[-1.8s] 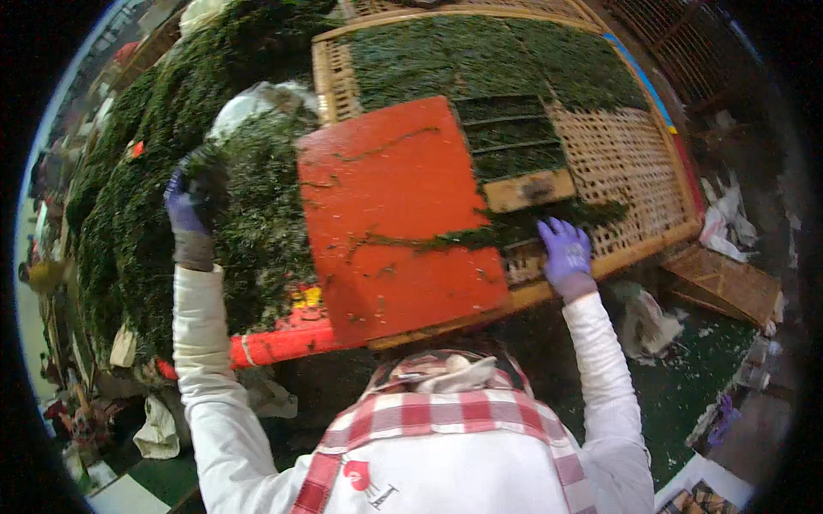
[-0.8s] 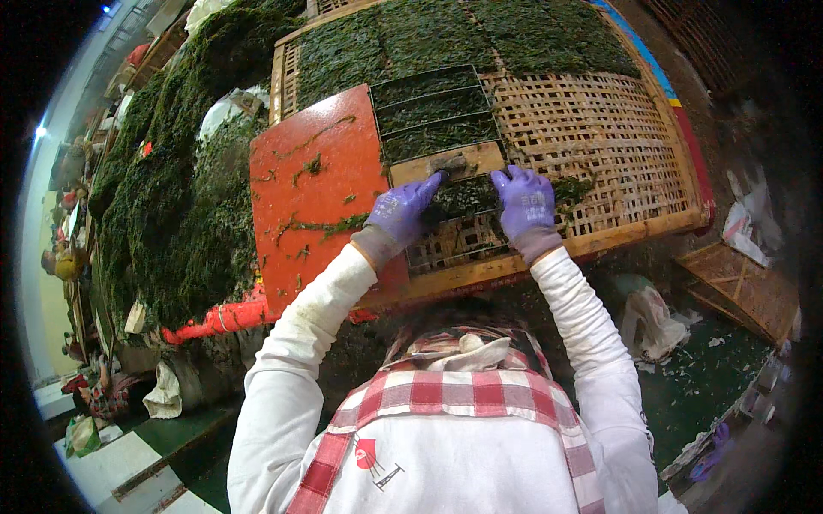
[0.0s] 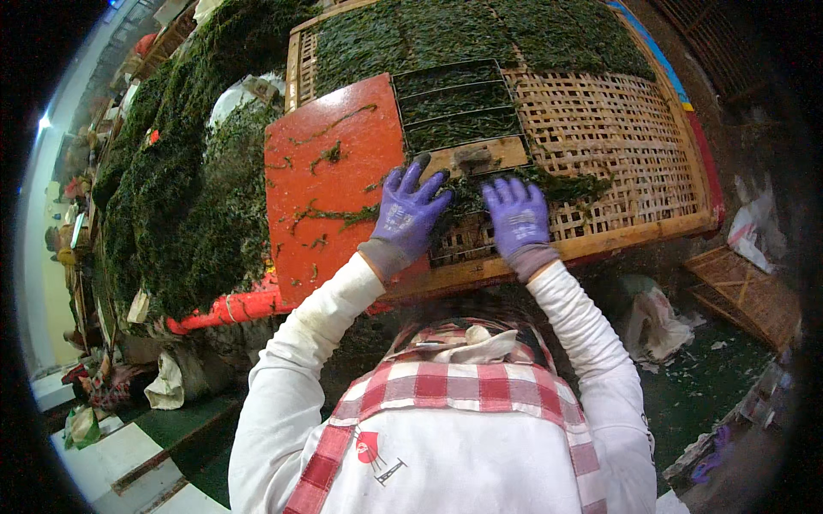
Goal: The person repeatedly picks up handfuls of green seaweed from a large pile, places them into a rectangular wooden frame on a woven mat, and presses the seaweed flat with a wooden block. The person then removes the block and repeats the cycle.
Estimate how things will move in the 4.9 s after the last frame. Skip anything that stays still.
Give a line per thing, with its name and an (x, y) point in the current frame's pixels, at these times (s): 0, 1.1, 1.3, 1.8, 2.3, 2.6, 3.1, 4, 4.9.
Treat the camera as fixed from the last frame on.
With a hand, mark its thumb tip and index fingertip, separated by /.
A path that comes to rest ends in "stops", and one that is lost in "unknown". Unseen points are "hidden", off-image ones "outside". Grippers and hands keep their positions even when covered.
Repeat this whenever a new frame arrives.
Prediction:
small handful of seaweed: (465, 197) (469, 196) (478, 190) (479, 190) (485, 190) (477, 188) (466, 189) (461, 200) hidden
long seaweed strand bundle: (471, 202) (485, 198) (501, 192) (501, 190) (518, 187) (516, 186) (519, 186) (540, 187) (514, 185)
left hand: (437, 221)/(445, 200) (428, 199)/(429, 184) (402, 214)/(402, 182) (403, 214)/(403, 196) (482, 151)/(497, 130) (419, 209)/(424, 190) (431, 230)/(435, 208) (513, 215)/(527, 183) (517, 243)/(521, 230)
right hand: (497, 213)/(485, 187) (518, 218)/(505, 192) (459, 225)/(449, 205) (441, 231)/(430, 208) (437, 233)/(430, 214) (464, 234)/(451, 208) (472, 229)/(459, 203) (549, 199)/(540, 161) (448, 226)/(433, 206)

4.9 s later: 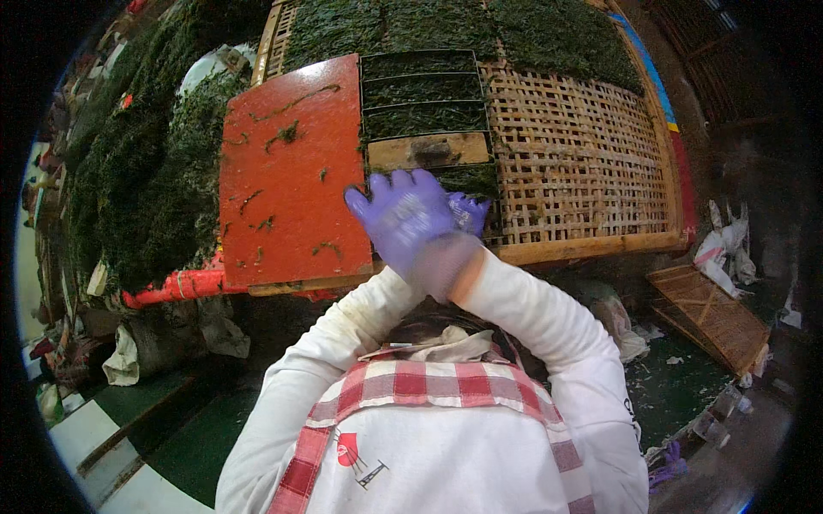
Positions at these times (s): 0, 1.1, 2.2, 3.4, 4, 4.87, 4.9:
wooden press block with handle: (428, 152) (428, 152) (428, 152) (428, 152) (423, 188) (425, 201) (425, 201)
small handful of seaweed: hidden (445, 189) (427, 190) (425, 187) hidden hidden hidden
left hand: (469, 242)/(476, 228) (334, 218)/(334, 190) (385, 183)/(381, 170) (382, 198)/(387, 179) (300, 223)/(292, 205) (170, 208)/(153, 201) (171, 209)/(156, 201)
right hand: (394, 219)/(380, 197) (400, 215)/(381, 187) (423, 233)/(417, 217) (463, 218)/(444, 185) (451, 197)/(437, 173) (349, 179)/(346, 147) (329, 183)/(326, 153)

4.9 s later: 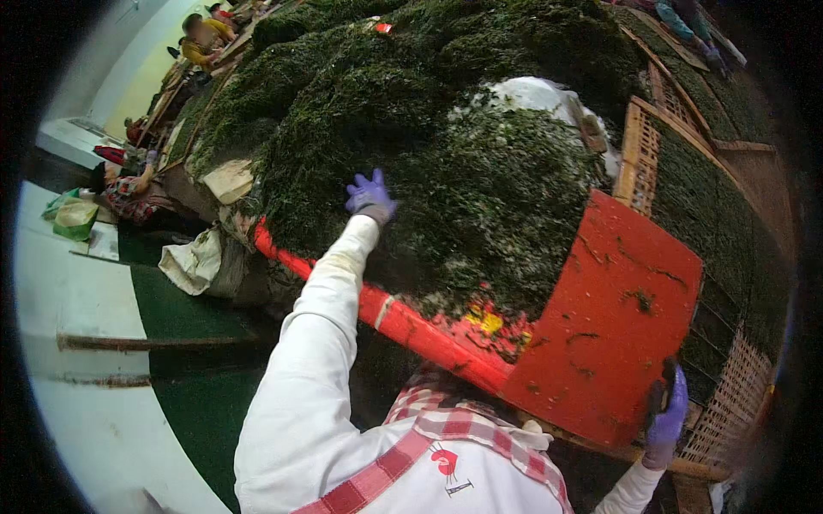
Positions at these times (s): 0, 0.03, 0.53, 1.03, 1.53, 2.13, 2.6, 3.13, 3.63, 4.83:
large stringy clump of seaweed: (373, 164) (373, 164) (314, 101) outside (287, 29) (333, 146) (287, 95) (325, 101) (416, 87) (430, 168)
left hand: (399, 198)/(379, 171) (399, 200)/(382, 173) (286, 73)/(287, 47) outside outside (319, 110)/(322, 88) (377, 203)/(379, 193) (388, 176)/(391, 143) (315, 233)/(324, 216) (370, 166)/(380, 177)
right hand: (666, 387)/(679, 361) (656, 382)/(669, 357) (593, 333)/(598, 305) (568, 338)/(573, 308) (399, 133)/(430, 29) (309, 164)/(309, 168) (278, 23)/(272, 30) (302, 43)/(302, 67) (389, 29)/(380, 53) (440, 125)/(418, 136)

